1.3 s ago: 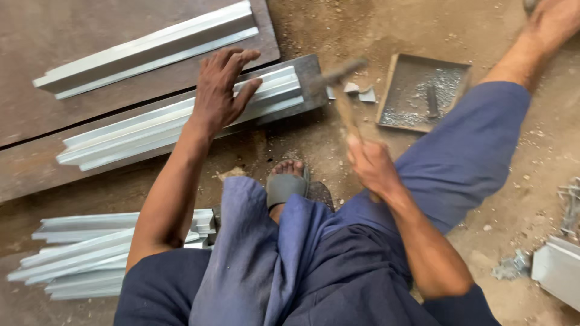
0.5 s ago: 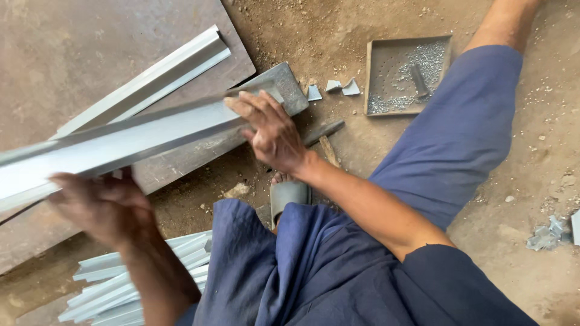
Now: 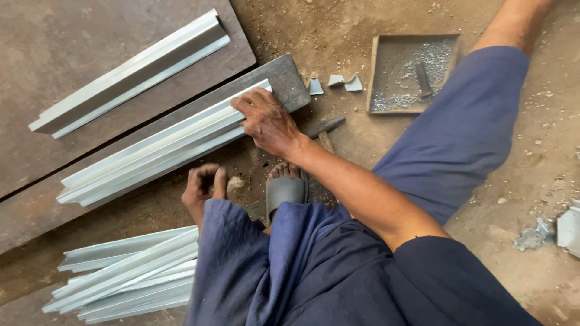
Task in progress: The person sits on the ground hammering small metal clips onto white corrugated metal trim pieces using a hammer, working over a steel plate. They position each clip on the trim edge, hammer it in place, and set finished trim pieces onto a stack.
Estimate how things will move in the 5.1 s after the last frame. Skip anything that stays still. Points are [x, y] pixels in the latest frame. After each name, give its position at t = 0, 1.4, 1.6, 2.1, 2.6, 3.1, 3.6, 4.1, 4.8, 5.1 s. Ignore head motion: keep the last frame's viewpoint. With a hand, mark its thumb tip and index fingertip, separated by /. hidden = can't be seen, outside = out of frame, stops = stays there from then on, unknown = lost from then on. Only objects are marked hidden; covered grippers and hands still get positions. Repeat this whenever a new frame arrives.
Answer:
wooden-handled metal hammer: [327, 147] [327, 147] [327, 147] [327, 147] [348, 154] [330, 126] [333, 121] [341, 126] [356, 138] [356, 138]
corrugated metal trim piece: [168, 147] [133, 160] [139, 162] stops
small bent metal clip: [315, 87] [301, 131] [302, 122] [305, 122] [291, 102] [289, 101] [290, 98] [289, 98] [330, 135] [323, 139]
left hand: [221, 170]/[218, 170] [241, 99]/[229, 97] [300, 137]/[288, 122] [300, 119]/[300, 113] [283, 97]/[281, 96] [279, 100]/[278, 101] [280, 99]/[278, 96] [282, 98]/[277, 102] [327, 128]/[326, 124] [322, 129]/[320, 126]
right hand: [251, 126]/[255, 133] [309, 125]/[311, 127] [310, 120]/[312, 121] [321, 132]/[322, 126] [339, 162]/[346, 169] [334, 140]/[341, 164] [336, 135]/[344, 156] [346, 136]/[349, 162] [330, 138]/[325, 115] [324, 154]/[324, 122]

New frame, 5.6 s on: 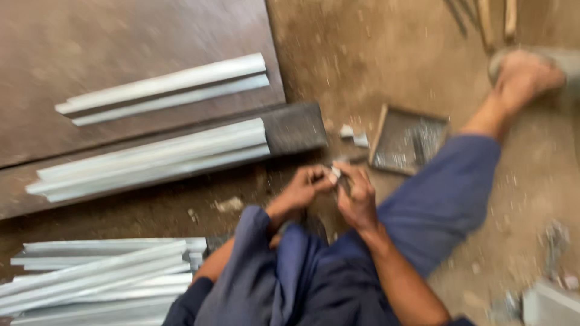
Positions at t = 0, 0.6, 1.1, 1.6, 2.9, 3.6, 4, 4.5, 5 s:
wooden-handled metal hammer: [355, 177] [355, 177] [355, 177] [355, 177] [355, 177] [358, 178] [360, 145] [358, 141] [340, 198]
corrugated metal trim piece: [152, 163] [152, 163] [152, 163] [152, 163] [214, 150] [224, 148] [221, 148] [218, 149] [216, 150]
small bent metal clip: [333, 173] [335, 180] [338, 177] [345, 170] [328, 135] hidden hidden hidden hidden
left hand: [335, 177]/[337, 179] [331, 187]/[332, 184] [340, 183]/[339, 181] [316, 170]/[309, 149] [298, 139]/[291, 122] [325, 121]/[321, 103] [319, 117]/[319, 98] [317, 117]/[318, 99] [318, 122]/[322, 109]
right hand: [342, 184]/[339, 165] [336, 188]/[336, 172] [333, 179]/[333, 171] [337, 177]/[341, 161] [317, 140]/[326, 117] [351, 187]/[351, 192] [357, 148]/[357, 166] [350, 143]/[353, 162] [337, 197]/[338, 206]

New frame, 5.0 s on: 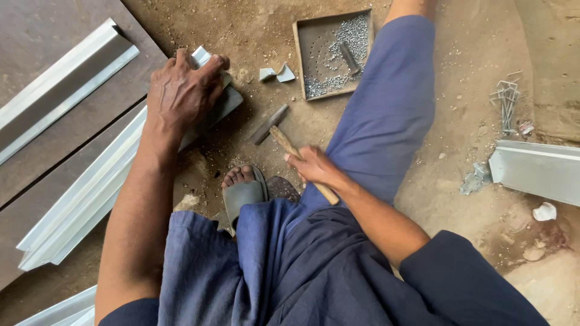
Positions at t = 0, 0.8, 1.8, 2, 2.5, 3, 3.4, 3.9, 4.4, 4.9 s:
wooden-handled metal hammer: [290, 149] [290, 149] [290, 149] [290, 149] [290, 149] [290, 149] [275, 120] [242, 82] [237, 87] [303, 97]
corrugated metal trim piece: [120, 165] [116, 165] [95, 143] [86, 138] [92, 141] [90, 142] [88, 142] [90, 144] [85, 146] [85, 147]
left hand: [222, 79]/[220, 62] [231, 71]/[221, 62] [213, 38]/[224, 47] [200, 25]/[214, 35] [207, 34]/[221, 51] [205, 31]/[223, 52] [206, 28]/[223, 46] [209, 29]/[221, 38] [210, 30]/[218, 31] [204, 25]/[220, 38]
right hand: [286, 150]/[292, 157] [318, 53]/[317, 68] [235, 79]/[233, 72] [226, 71]/[222, 66] [223, 67]/[226, 59] [264, 118]/[273, 112] [282, 136]/[284, 147] [261, 110]/[269, 131] [251, 112]/[268, 125] [299, 154]/[281, 150]

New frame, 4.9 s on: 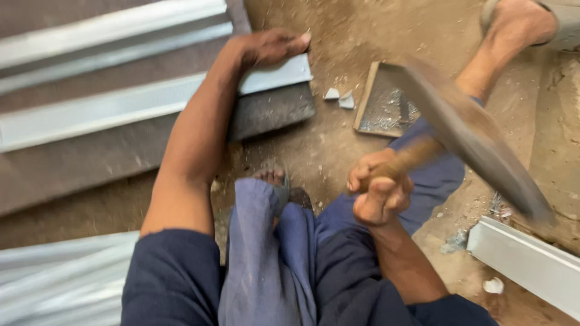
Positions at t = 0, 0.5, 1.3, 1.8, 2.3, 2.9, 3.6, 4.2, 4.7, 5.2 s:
wooden-handled metal hammer: [421, 151] [522, 253] [336, 171] [349, 159] [359, 128] [330, 176] stops
corrugated metal trim piece: [140, 104] [144, 101] [153, 145] [210, 156] [221, 150] [219, 156] [210, 156] [206, 155] [217, 166] [206, 156]
small bent metal clip: hidden [301, 66] [307, 93] [311, 110] [312, 110] [314, 112] [314, 111] [310, 111] hidden hidden
left hand: [311, 39]/[308, 52] [311, 41]/[309, 55] [303, 118]/[303, 96] [284, 119]/[313, 106] [292, 125]/[313, 108] [299, 124]/[316, 110] [289, 125]/[314, 111] [289, 128]/[311, 112] [299, 148]/[319, 133] [289, 128]/[311, 111]
right hand: [391, 195]/[362, 182] [536, 278]/[461, 221] [327, 188]/[335, 199] [338, 178]/[342, 188] [345, 151]/[345, 146] [372, 127]/[371, 124] [373, 113]/[377, 112] [332, 109]/[334, 109] [313, 112]/[311, 107] [312, 110]/[314, 99]

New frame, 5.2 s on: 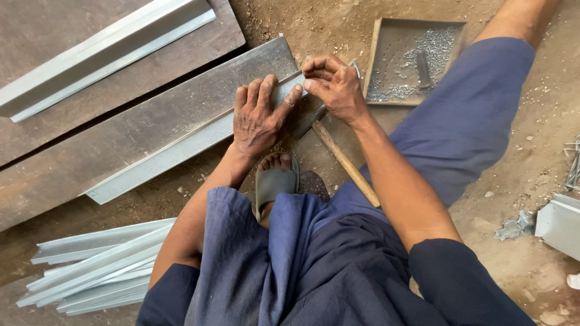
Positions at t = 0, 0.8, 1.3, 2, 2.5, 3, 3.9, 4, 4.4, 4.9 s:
wooden-handled metal hammer: [337, 152] [333, 147] [349, 125] [362, 147] [380, 124] [569, 264] [347, 147] [348, 141] [313, 99] [308, 100]
corrugated metal trim piece: [196, 143] [184, 150] [181, 147] [183, 149] [183, 149] [181, 150] [176, 153] [145, 152] [157, 125] [152, 125]
left hand: [279, 106]/[298, 85] [300, 104]/[304, 63] [300, 101]/[306, 67] [301, 96]/[305, 64] [301, 98]/[305, 60] [301, 96]/[304, 62] [275, 112]/[283, 85] [263, 106]/[261, 74] [229, 53]/[228, 55] [231, 53]/[232, 55]
right hand: [306, 84]/[307, 72] [326, 152]/[343, 139] [357, 144]/[356, 164] [352, 156]/[347, 162] [372, 159]/[360, 162] outside [348, 159]/[355, 179] [352, 156]/[355, 176] [322, 130]/[324, 146] [322, 126]/[324, 135]

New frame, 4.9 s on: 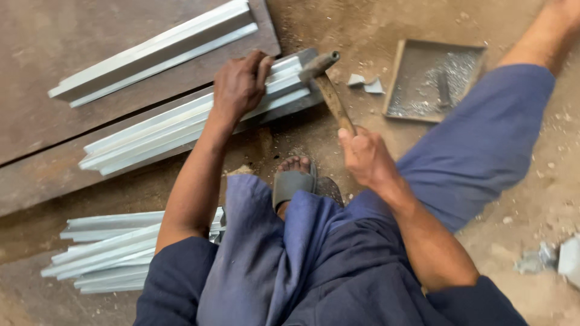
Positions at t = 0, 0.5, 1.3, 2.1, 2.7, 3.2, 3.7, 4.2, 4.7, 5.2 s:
wooden-handled metal hammer: [335, 105] [356, 146] [356, 146] [356, 150] [363, 173] stops
corrugated metal trim piece: [192, 118] [195, 106] [122, 249] hidden hidden hidden hidden hidden hidden hidden
corrugated metal trim piece: [154, 54] [154, 54] [154, 54] [141, 52] outside [332, 22] [383, 54] [389, 62] [385, 49] [364, 49]
left hand: [269, 59]/[269, 62] [278, 73]/[282, 45] [193, 261]/[191, 247] [201, 40]/[184, 12] [156, 12]/outside outside [392, 30]/outside [403, 57]/[407, 10] [394, 20]/[373, 7] [364, 10]/outside
right hand: [345, 130]/[346, 140] [351, 163]/[366, 174] [351, 163]/[366, 171] [348, 164]/[366, 171] [344, 149]/[360, 127] [323, 101]/[326, 71] [382, 72]/[374, 36] [380, 92]/[380, 58] [371, 58]/[384, 32] [355, 133]/[352, 125]

